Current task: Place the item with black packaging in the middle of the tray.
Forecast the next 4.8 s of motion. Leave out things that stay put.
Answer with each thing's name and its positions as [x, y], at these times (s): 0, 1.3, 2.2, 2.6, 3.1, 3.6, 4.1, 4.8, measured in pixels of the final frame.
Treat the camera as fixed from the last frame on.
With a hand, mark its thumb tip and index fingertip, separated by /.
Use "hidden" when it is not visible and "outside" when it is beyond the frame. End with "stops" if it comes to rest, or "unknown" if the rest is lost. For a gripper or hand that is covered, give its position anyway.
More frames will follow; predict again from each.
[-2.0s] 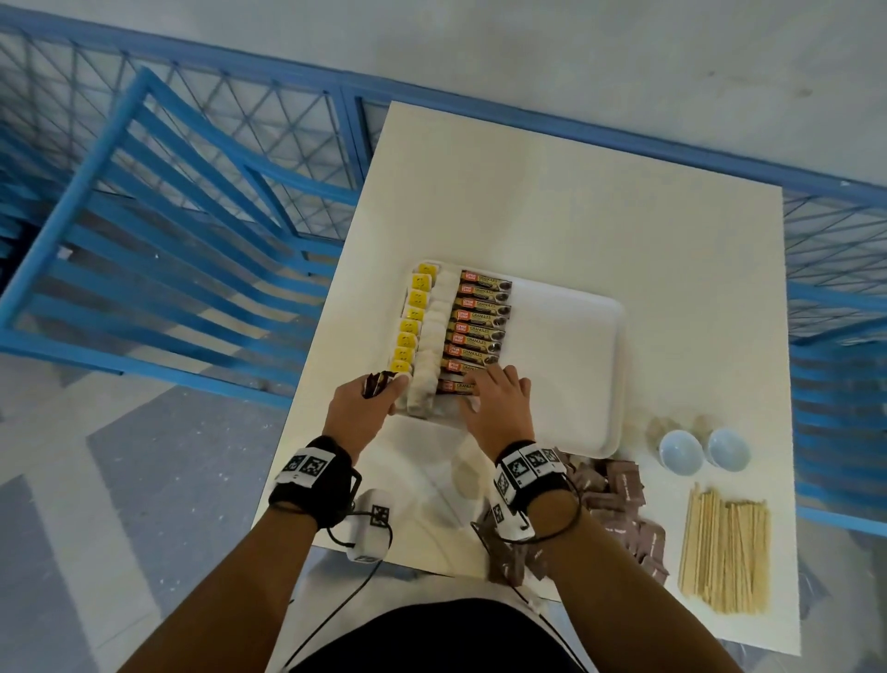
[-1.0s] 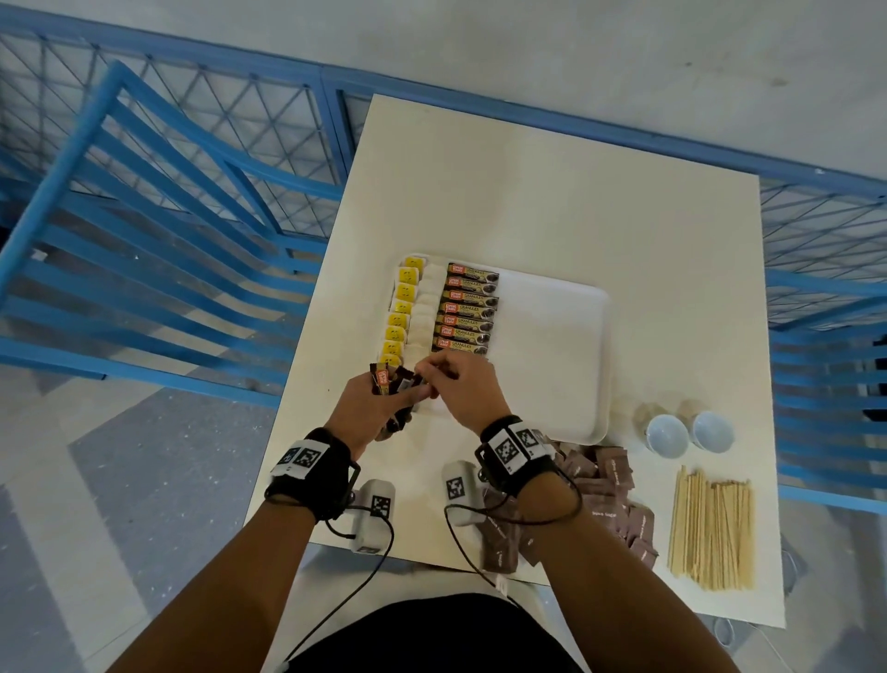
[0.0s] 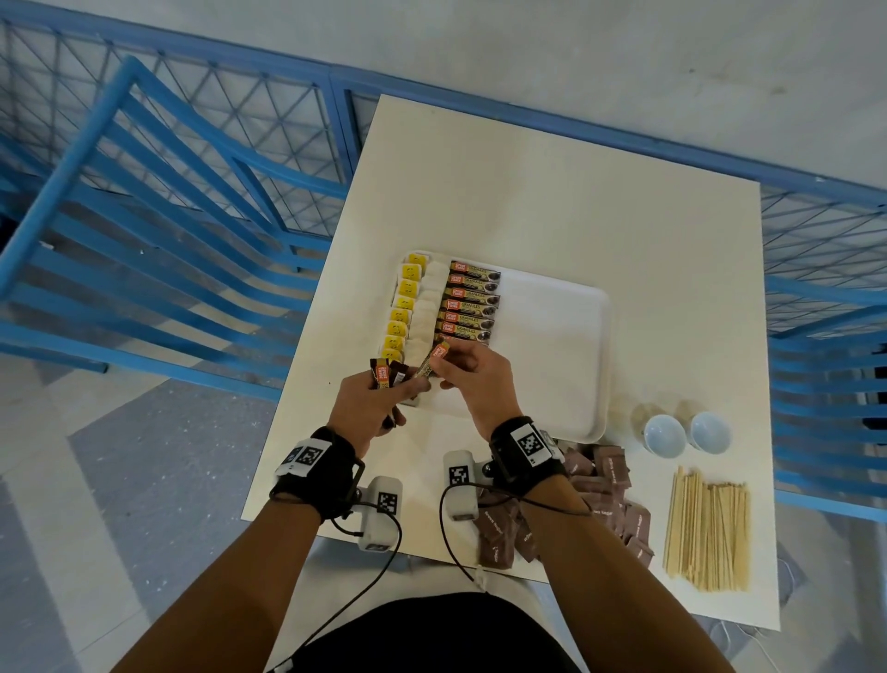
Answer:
black coffee stick sachet: [432, 361] [444, 387] hidden hidden hidden hidden hidden [446, 380]
black coffee stick sachet: hidden hidden [414, 374] [424, 377] [423, 375] [447, 372] [430, 396] [443, 395]
black coffee stick sachet: [383, 377] [373, 379] [391, 399] [394, 402] [389, 406] [381, 387] [385, 382] [368, 390]
left hand: [423, 379]/[418, 375] [385, 374]/[397, 389] [407, 378]/[412, 380] [407, 376]/[414, 384] [409, 391]/[410, 371] [398, 375]/[411, 377] [414, 379]/[415, 387] [388, 385]/[394, 394]
right hand: [436, 361]/[443, 346] [448, 396]/[452, 385] [431, 371]/[428, 372] [443, 351]/[436, 356] [438, 374]/[445, 351] [442, 359]/[440, 349] [425, 403]/[428, 383] [445, 402]/[447, 393]

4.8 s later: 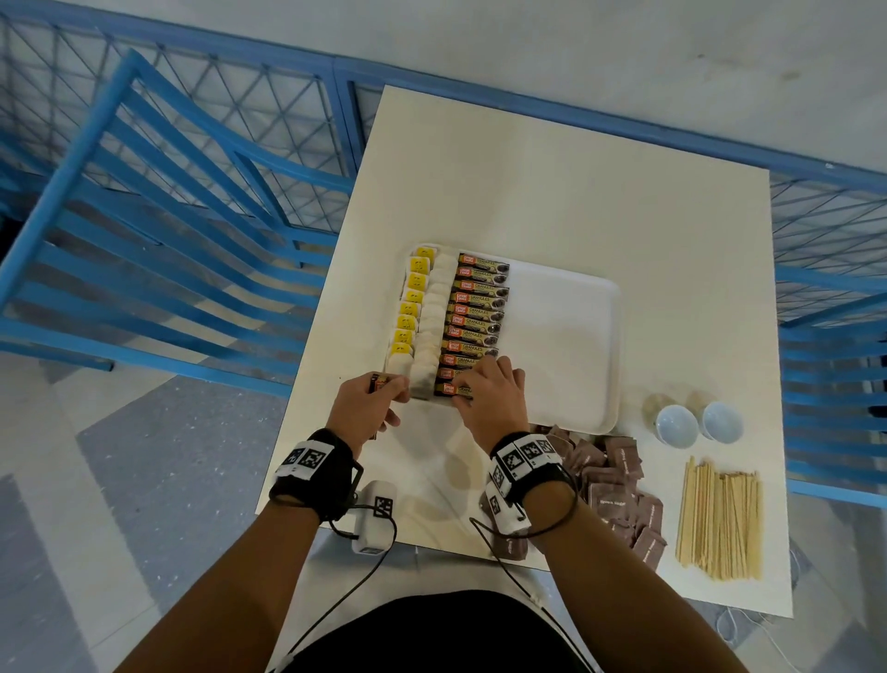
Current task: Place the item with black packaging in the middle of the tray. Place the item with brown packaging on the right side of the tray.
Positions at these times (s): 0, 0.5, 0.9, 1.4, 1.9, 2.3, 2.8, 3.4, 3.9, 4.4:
black coffee stick sachet: [380, 384] [381, 391] [402, 390] [430, 381] [447, 379] [461, 398] stops
bunch of brown sugar packets: hidden hidden hidden hidden hidden hidden hidden hidden [514, 501] [495, 495]
left hand: [400, 378]/[406, 388] [386, 398]/[404, 386] [407, 382]/[409, 370] [409, 367]/[411, 367] [413, 365]/[419, 374] [400, 382]/[407, 388] [400, 384]/[408, 389] [498, 448]/[497, 439] [513, 527]/[507, 471] [498, 516]/[495, 490]
right hand: [456, 395]/[458, 386] [455, 390]/[457, 380] [443, 387]/[443, 383] [435, 381]/[431, 375] [454, 386]/[453, 375] [469, 402]/[469, 392] [465, 398]/[466, 391] [550, 448]/[546, 441] [566, 525]/[563, 486] [559, 514]/[560, 493]

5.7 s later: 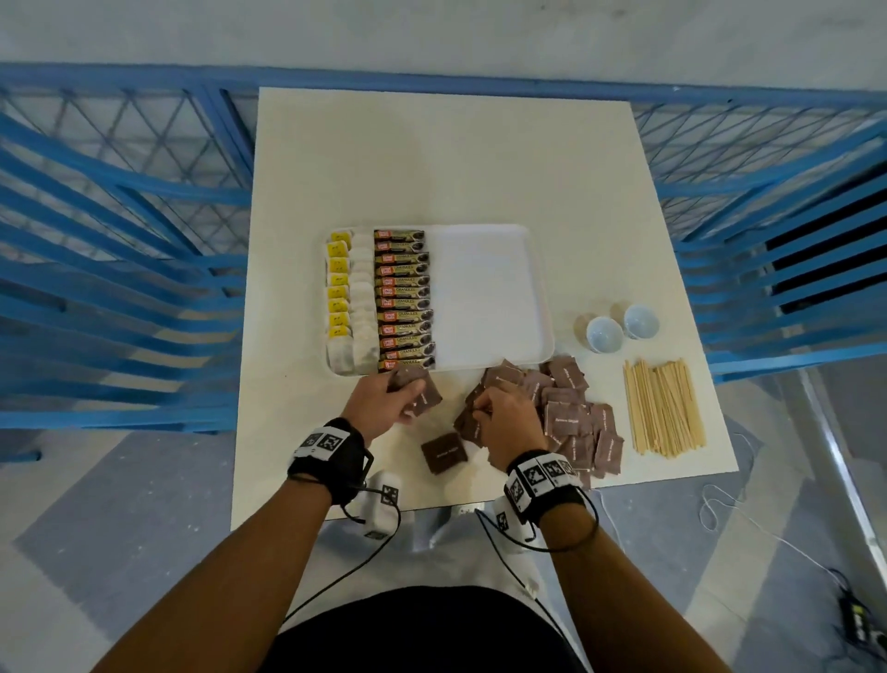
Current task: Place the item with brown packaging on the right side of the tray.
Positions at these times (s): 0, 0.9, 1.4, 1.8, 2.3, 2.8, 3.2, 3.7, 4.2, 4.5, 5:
bunch of brown sugar packets: [414, 387] [436, 382] [446, 372] [425, 329] [409, 287] [398, 274] [392, 275] [396, 276] [391, 271] [390, 279] [383, 291]
brown sugar packet: hidden hidden hidden [463, 307] [447, 266] [445, 221] [442, 219] [440, 221] [439, 199] stops
brown sugar packet: hidden hidden hidden hidden hidden hidden hidden hidden [413, 245] [428, 243] [442, 236]
left hand: [419, 386]/[423, 380] [441, 381]/[447, 371] [445, 336]/[462, 346] [452, 334]/[443, 321] [430, 282]/[426, 278] [411, 268]/[406, 262] [403, 272]/[399, 265] [405, 275]/[401, 261] [408, 263]/[402, 257] [403, 275]/[400, 268] [389, 288]/[391, 279]
right hand: [480, 411]/[478, 405] [481, 373]/[479, 372] [469, 343]/[467, 341] [459, 321]/[464, 318] [444, 270]/[434, 264] [450, 240]/[454, 230] [447, 236]/[451, 225] [445, 235]/[456, 221] [416, 258]/[421, 258] [427, 248]/[427, 244] [442, 242]/[445, 238]

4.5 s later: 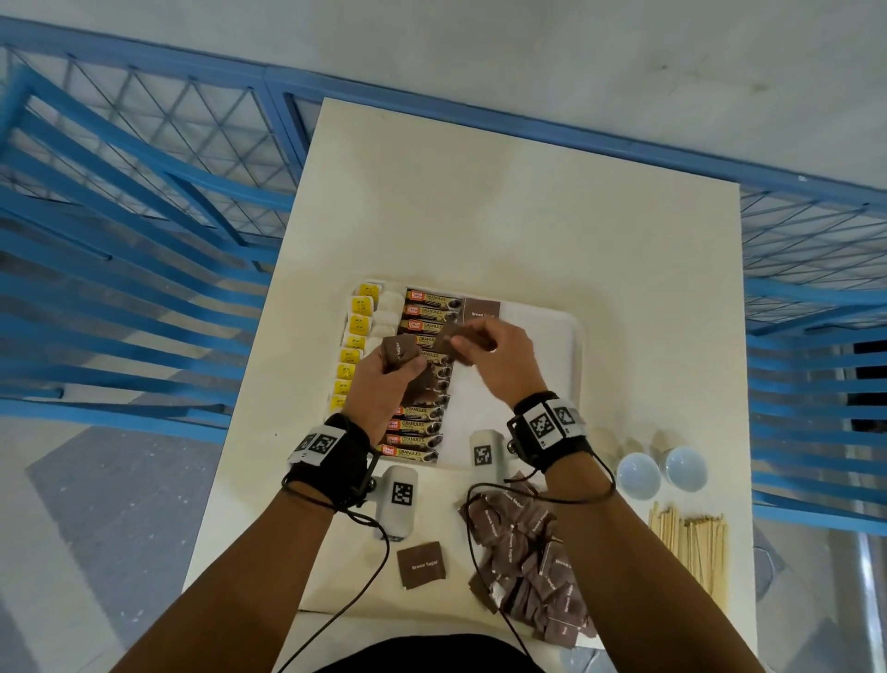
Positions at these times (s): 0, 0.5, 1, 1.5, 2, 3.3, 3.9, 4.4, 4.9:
bunch of brown sugar packets: [407, 364] [396, 375] [399, 369] [412, 361] [406, 357] [407, 373] [408, 369] [412, 382] [410, 385]
brown sugar packet: [457, 340] [479, 320] [476, 315] stops
brown sugar packet: hidden hidden hidden hidden [435, 349] [477, 329] stops
left hand: [423, 363]/[421, 352] [404, 373]/[409, 362] [409, 368]/[411, 358] [430, 369]/[424, 350] [420, 361]/[419, 345] [413, 370]/[418, 363] [436, 373]/[422, 368] [421, 361]/[425, 360] [408, 345]/[422, 355]
right hand: [457, 339]/[458, 332] [478, 322]/[483, 316] [472, 319]/[485, 307] [448, 334]/[448, 334] [441, 353]/[445, 346] [482, 326]/[498, 320] [432, 351]/[432, 344] [431, 344]/[430, 349] [436, 349]/[434, 350]

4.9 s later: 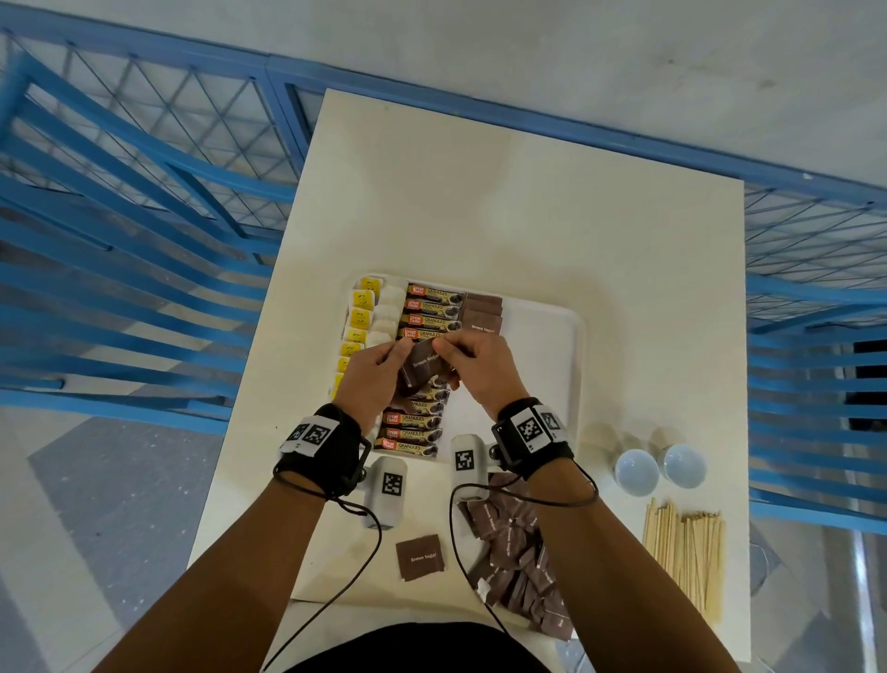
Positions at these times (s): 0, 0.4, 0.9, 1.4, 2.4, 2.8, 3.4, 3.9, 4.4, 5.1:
brown sugar packet: [427, 361] [434, 355] [481, 339] [479, 336] stops
brown sugar packet: hidden hidden hidden hidden [428, 365] [435, 378] [431, 361] [475, 351] stops
left hand: [408, 340]/[422, 350] [421, 371]/[420, 365] [400, 387]/[412, 374] [404, 387]/[415, 374] [425, 380]/[419, 374] [423, 379]/[427, 370] [426, 365]/[420, 359] [409, 364]/[411, 371] [404, 374]/[407, 380] [410, 386]/[414, 388]
right hand: [436, 344]/[434, 345] [447, 357]/[445, 350] [494, 339]/[495, 337] [490, 337]/[499, 333] [438, 352]/[440, 352] [427, 354]/[428, 354] [440, 343]/[440, 341] [479, 350]/[486, 349] [482, 347]/[501, 343] [500, 350]/[513, 345]

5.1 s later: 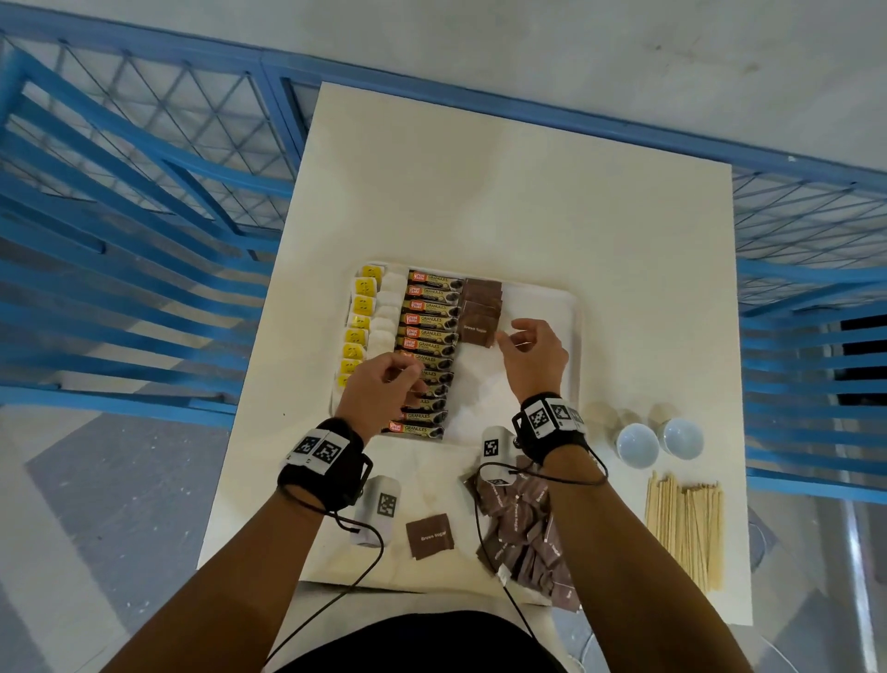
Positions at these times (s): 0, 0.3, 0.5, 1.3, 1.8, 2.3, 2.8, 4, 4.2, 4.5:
brown sugar packet: [430, 536] [430, 536] [430, 536] [433, 492] [458, 438] [482, 427] [494, 398] [481, 334] stops
bunch of brown sugar packets: hidden hidden [506, 489] [514, 485] [546, 480] [486, 476] [479, 442] [411, 399] [400, 401] [402, 402]
left hand: [415, 366]/[420, 369] [436, 415]/[439, 414] [450, 493]/[446, 478] [438, 509]/[439, 493] [463, 450]/[471, 435] [478, 436]/[486, 421] [490, 413]/[491, 416] [424, 370]/[424, 377] [410, 379]/[412, 377] [410, 382]/[414, 377]
right hand: [502, 331]/[513, 326] [515, 397]/[509, 388] [513, 461]/[512, 451] [504, 501]/[517, 473] [543, 483]/[542, 471] [484, 501]/[494, 456] [505, 405]/[508, 400] [488, 337]/[493, 337] [485, 338]/[490, 338] [482, 339]/[497, 337]

